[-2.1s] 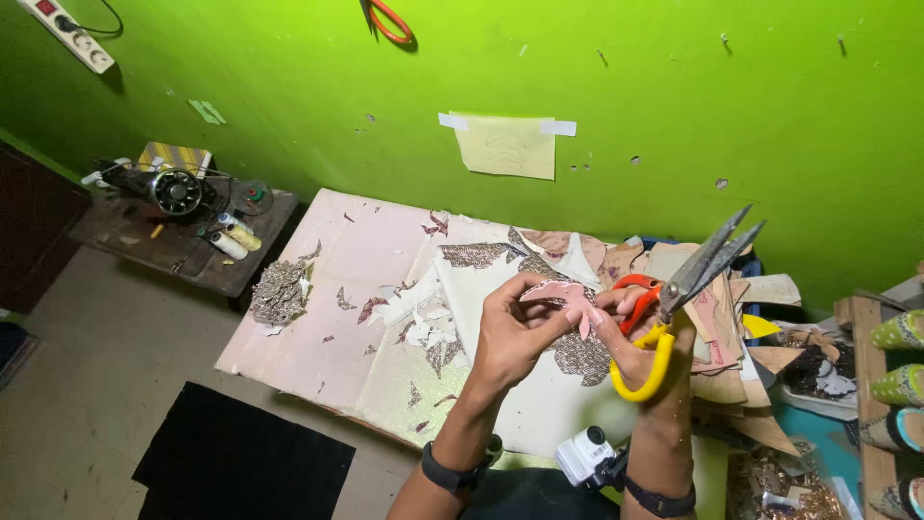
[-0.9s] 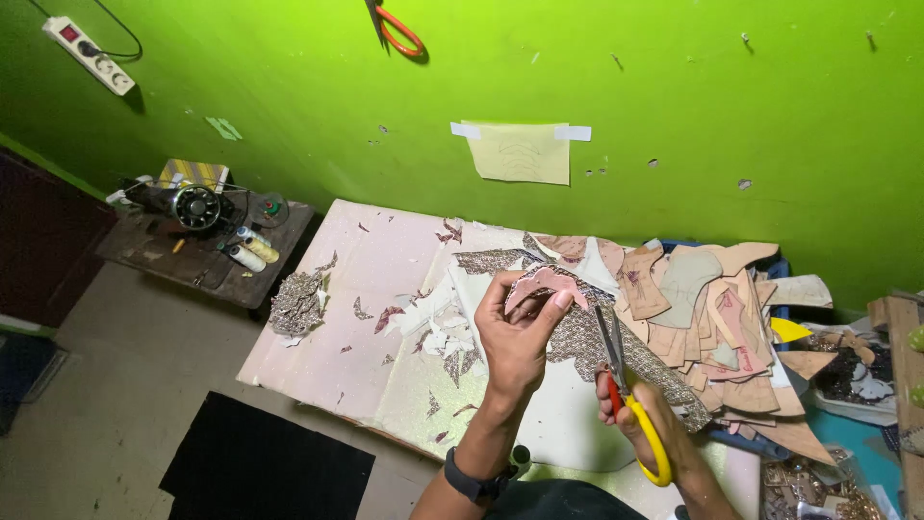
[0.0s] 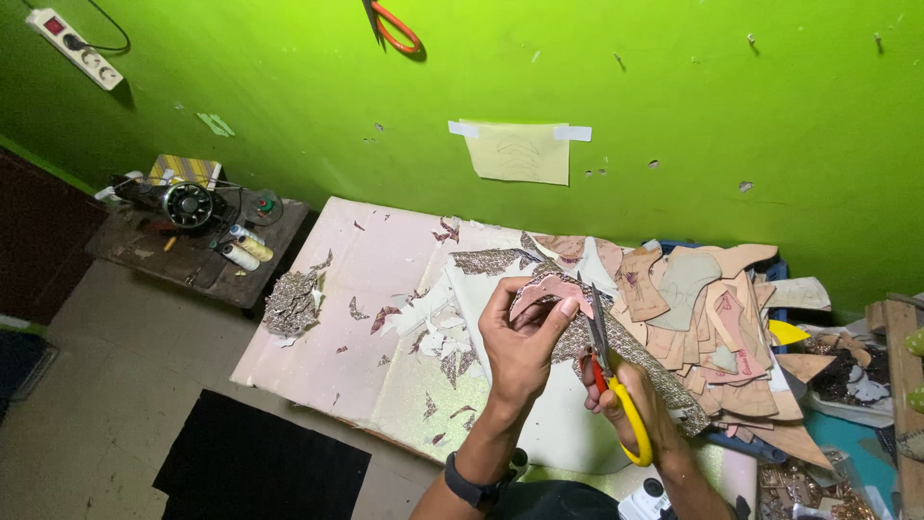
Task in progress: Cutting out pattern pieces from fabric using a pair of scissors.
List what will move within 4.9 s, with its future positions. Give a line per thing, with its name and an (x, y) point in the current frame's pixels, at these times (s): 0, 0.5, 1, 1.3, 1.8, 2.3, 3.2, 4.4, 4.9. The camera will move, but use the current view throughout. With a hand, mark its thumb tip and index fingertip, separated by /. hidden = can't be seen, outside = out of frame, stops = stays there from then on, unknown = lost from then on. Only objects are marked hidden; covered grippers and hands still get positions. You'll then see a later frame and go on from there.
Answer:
scissors with yellow and red handles: (606, 370) (608, 369) (615, 374) (616, 373) (613, 365) (669, 336) (615, 382) stops
pink pattern template with patterned fabric piece: (556, 289) (553, 289) (555, 294) (557, 294) (564, 293) (582, 324) (562, 309) (567, 317) (581, 321)
left hand: (568, 303)/(552, 288) (568, 305)/(549, 286) (572, 312)/(554, 290) (573, 312)/(558, 292) (578, 309)/(561, 292) (590, 347)/(582, 321) (565, 318)/(564, 306) (571, 327)/(570, 315) (584, 333)/(583, 320)
right hand: (609, 398)/(587, 382) (604, 399)/(600, 397) (616, 404)/(610, 392) (614, 397)/(607, 389) (611, 386)/(602, 396) (609, 356)/(627, 342) (608, 410)/(599, 398) (605, 414)/(612, 397) (617, 407)/(597, 388)

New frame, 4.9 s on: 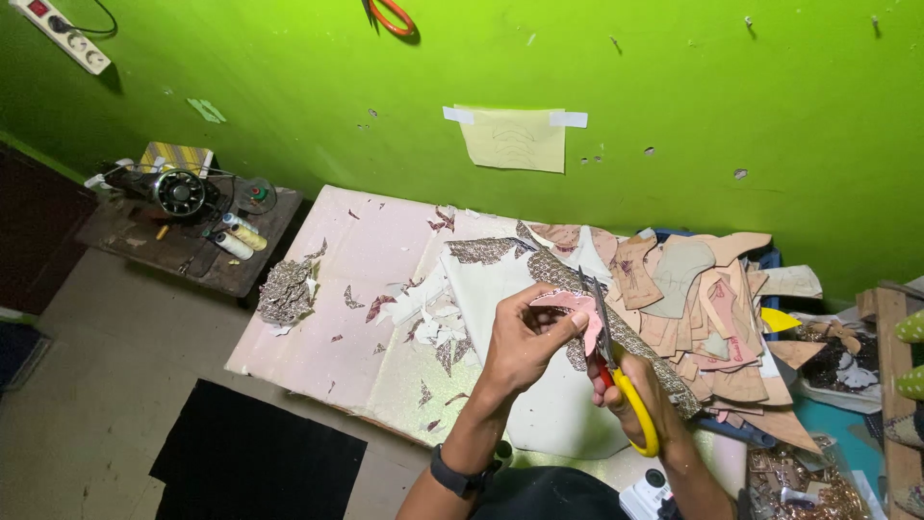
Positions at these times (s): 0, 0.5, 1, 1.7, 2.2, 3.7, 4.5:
scissors with yellow and red handles: (611, 364) (638, 350) (678, 335) (620, 376) (619, 379) (620, 373) (618, 389)
pink pattern template with patterned fabric piece: (579, 306) (584, 315) (592, 333) (570, 320) (573, 326) (585, 333) (581, 349)
left hand: (581, 318)/(580, 305) (583, 326)/(581, 314) (593, 332)/(593, 326) (570, 318)/(571, 314) (573, 326)/(565, 316) (584, 333)/(572, 317) (579, 348)/(569, 332)
right hand: (614, 393)/(593, 374) (606, 365)/(610, 358) (611, 343)/(633, 336) (603, 398)/(614, 393) (611, 408)/(619, 397) (630, 408)/(603, 387) (634, 433)/(600, 399)

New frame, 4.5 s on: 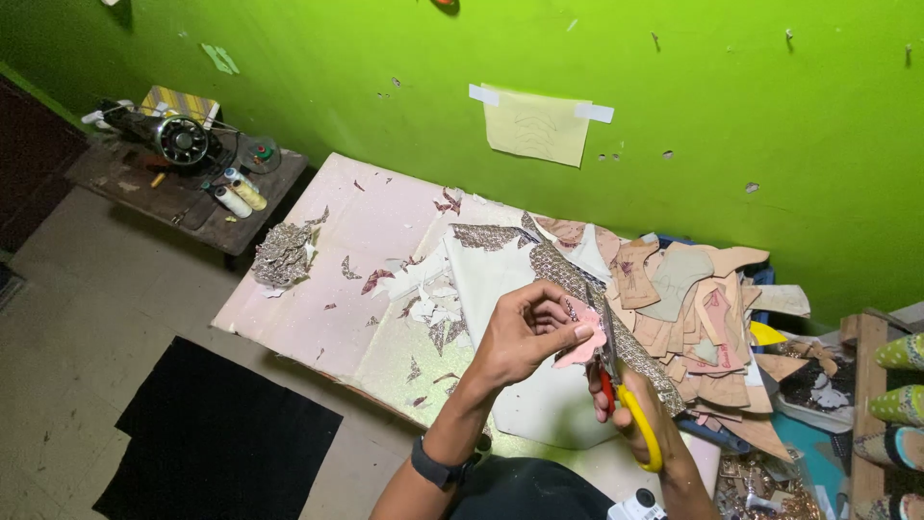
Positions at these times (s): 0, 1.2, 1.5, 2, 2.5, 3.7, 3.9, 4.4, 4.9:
scissors with yellow and red handles: (614, 376) (568, 420) (560, 422) (564, 430) (567, 437) (427, 502) outside (377, 496) (407, 387)
pink pattern template with patterned fabric piece: (586, 331) (535, 378) (535, 380) (540, 387) (540, 393) outside outside outside (346, 404)
left hand: (585, 329)/(577, 314) (536, 378)/(526, 363) (533, 376)/(524, 363) (539, 384)/(530, 368) (537, 392)/(528, 373) outside outside outside (333, 409)/(335, 382)
right hand: (628, 414)/(592, 386) (569, 458)/(559, 430) (573, 463)/(548, 439) (580, 482)/(549, 438) (579, 490)/(549, 442) outside/(396, 505) outside outside/(369, 511) (378, 413)/(388, 401)

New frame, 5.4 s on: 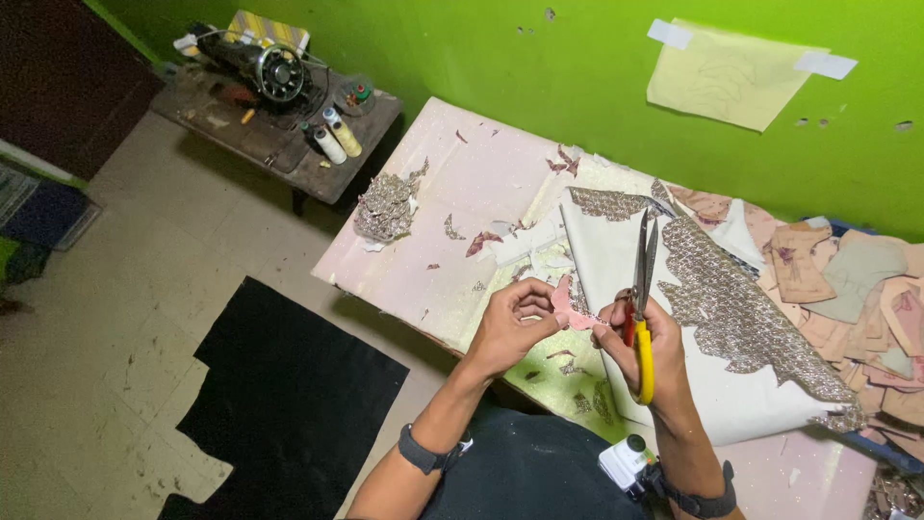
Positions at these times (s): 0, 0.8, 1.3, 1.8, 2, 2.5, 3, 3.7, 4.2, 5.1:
scissors with yellow and red handles: (640, 309) (647, 275) (646, 266) (648, 267) (653, 269) (663, 270) (657, 296) (636, 342) (628, 341) (627, 339)
pink pattern template with patterned fabric piece: (569, 311) (584, 276) (583, 268) (587, 263) (589, 264) (592, 265) (580, 251) (578, 258) stops
left hand: (564, 320)/(561, 304) (577, 271)/(574, 268) (582, 271)/(574, 255) (585, 268)/(581, 252) (588, 269)/(581, 254) (592, 274)/(586, 253) (578, 259)/(573, 238) (570, 265)/(573, 247) stops
right hand: (595, 329)/(612, 321) (606, 295)/(623, 288) (605, 286)/(622, 277) (606, 285)/(624, 277) (611, 285)/(628, 275) (617, 284)/(636, 279) (620, 314)/(639, 308) (627, 356)/(630, 361) (618, 355)/(625, 361) (621, 360)/(636, 362)

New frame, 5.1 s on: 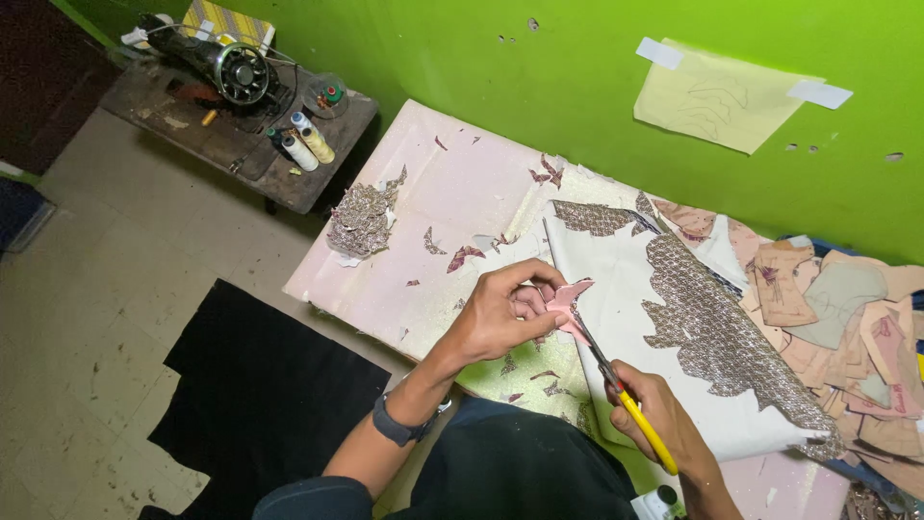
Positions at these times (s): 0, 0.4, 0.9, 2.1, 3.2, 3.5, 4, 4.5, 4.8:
scissors with yellow and red handles: (615, 381) (614, 379) (612, 381) (625, 372) (653, 325) (652, 326) (654, 403) (637, 421) (632, 419)
pink pattern template with patterned fabric piece: (566, 306) (566, 308) (564, 311) (569, 317) (574, 356) (570, 356) (524, 340) (524, 357) (524, 363)
left hand: (560, 317)/(564, 292) (563, 320)/(563, 291) (562, 324)/(555, 272) (566, 327)/(552, 266) (565, 364)/(588, 332) (563, 362)/(591, 336) (503, 347)/(543, 333) (506, 363)/(552, 362) (509, 370)/(553, 371)
right hand: (610, 411)/(624, 402) (608, 413)/(624, 399) (605, 415)/(622, 400) (627, 407)/(609, 379) (606, 335)/(622, 333) (607, 337)/(617, 333) (654, 437)/(661, 426) (654, 448)/(653, 435) (648, 454)/(650, 430)

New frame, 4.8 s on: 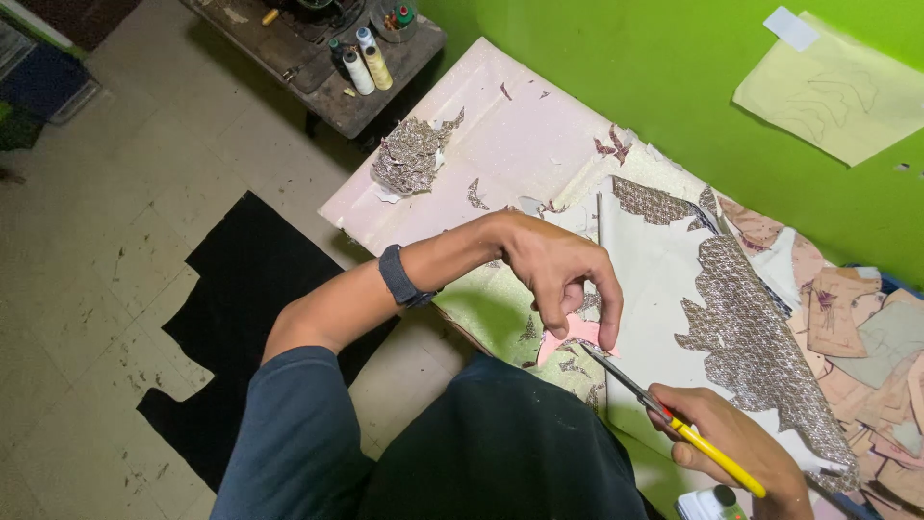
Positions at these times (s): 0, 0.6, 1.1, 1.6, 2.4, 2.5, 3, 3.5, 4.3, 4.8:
pink pattern template with patterned fabric piece: (570, 332) (568, 341) (564, 341) (568, 340) (573, 337) (574, 337) (575, 343) (580, 347) stops
left hand: (553, 336)/(599, 347) (549, 346)/(595, 357) (544, 345)/(593, 356) (550, 348)/(600, 359) (546, 355)/(609, 354) (546, 355)/(607, 357) (547, 363)/(607, 363) (554, 367)/(615, 367) stops
right hand: (677, 450)/(673, 426) (670, 447)/(669, 421) (672, 452)/(677, 420) (663, 459)/(678, 420) (662, 451)/(680, 420) (664, 449)/(680, 420) (676, 455)/(675, 420) (676, 454)/(675, 417) (699, 443)/(661, 426) (693, 440)/(661, 421)

